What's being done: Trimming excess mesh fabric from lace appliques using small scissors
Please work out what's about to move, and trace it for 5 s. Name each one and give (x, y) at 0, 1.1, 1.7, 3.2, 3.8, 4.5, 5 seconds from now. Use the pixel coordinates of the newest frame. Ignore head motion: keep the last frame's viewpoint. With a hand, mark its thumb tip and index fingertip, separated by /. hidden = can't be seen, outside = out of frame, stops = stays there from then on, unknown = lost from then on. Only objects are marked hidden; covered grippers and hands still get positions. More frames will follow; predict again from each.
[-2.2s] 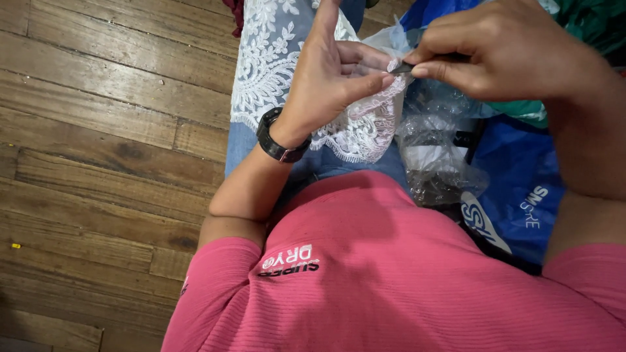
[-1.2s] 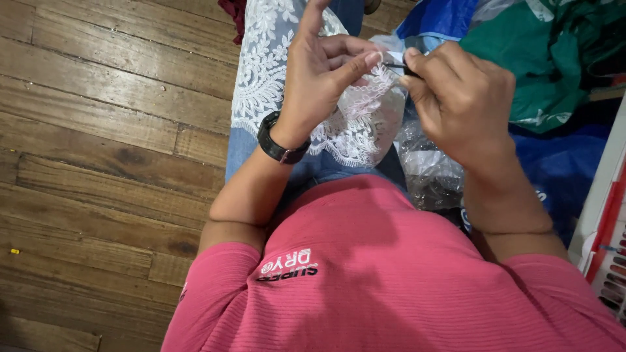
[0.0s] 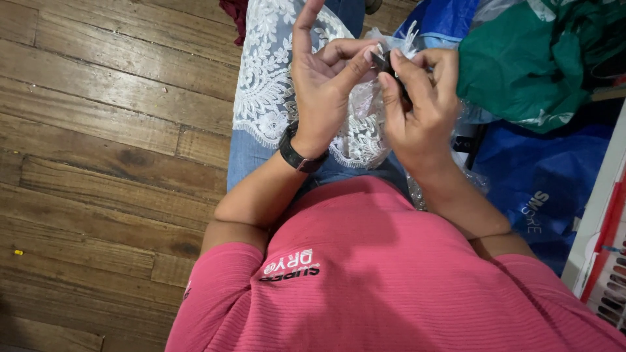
white embroidered lace fabric: (352, 106) (292, 89) (289, 90) (291, 91) (311, 81) (318, 67) (309, 58)
small black thread snips: (389, 68) (400, 62) (411, 67) (417, 68) (435, 32) (467, 34) (474, 58)
left hand: (372, 56)/(322, 1) (380, 59)/(329, 0) (385, 64)/outside (392, 69)/outside (398, 66)/(388, 44) (419, 70)/(412, 58) (402, 46)/(399, 38)
right hand: (386, 73)/(393, 52) (399, 67)/(398, 64) (401, 69)/(405, 62) (409, 70)/(409, 60) (438, 36)/(437, 39) (429, 58)/(444, 37) (431, 73)/(446, 68)

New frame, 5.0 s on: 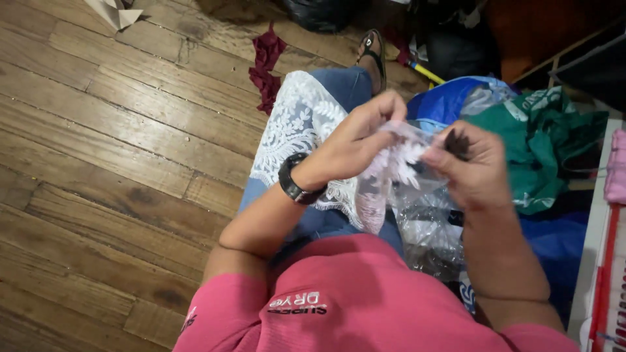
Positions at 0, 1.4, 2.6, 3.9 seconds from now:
white embroidered lace fabric: (328, 132) (334, 141) (345, 150) (373, 135)
small black thread snips: (456, 146) (497, 129) (469, 162) (529, 162)
left hand: (400, 132)/(398, 126) (395, 205)/(357, 215) (320, 156)/(375, 153) (440, 170)/(427, 195)
right hand: (423, 153)/(434, 150) (469, 139)/(473, 135) (458, 160)/(459, 163) (506, 156)/(514, 151)

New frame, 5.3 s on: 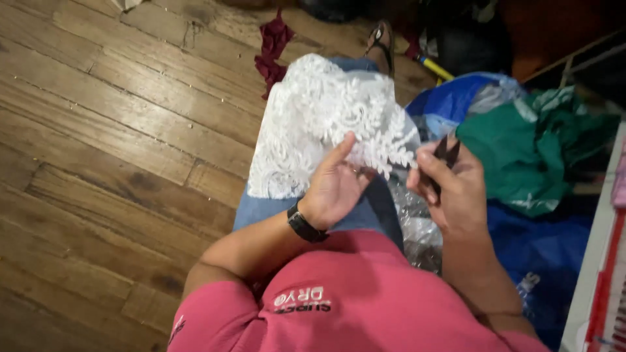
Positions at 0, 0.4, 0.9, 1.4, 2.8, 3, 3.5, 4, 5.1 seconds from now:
white embroidered lace fabric: (328, 122) (325, 124) (334, 120) (333, 116) (339, 120) (339, 119) (335, 116) (339, 117) (345, 118)
small black thread snips: (441, 164) (440, 168) (470, 187) (468, 180) (462, 133) (458, 135) (448, 144) (458, 146) (428, 159)
left hand: (350, 134)/(361, 143) (356, 127)/(378, 125) (368, 125)/(381, 126) (364, 121)/(361, 121) (377, 136)/(377, 143) (424, 173)/(408, 146) (409, 128)/(408, 129) (402, 109)/(403, 101) (423, 136)/(413, 140)
right hand: (423, 152)/(426, 149) (425, 163)/(417, 151) (449, 205)/(449, 182) (451, 192)/(442, 165) (441, 123)/(444, 122) (434, 128)/(438, 126) (421, 134)/(428, 132) (431, 139)/(442, 144) (435, 154)/(431, 155)

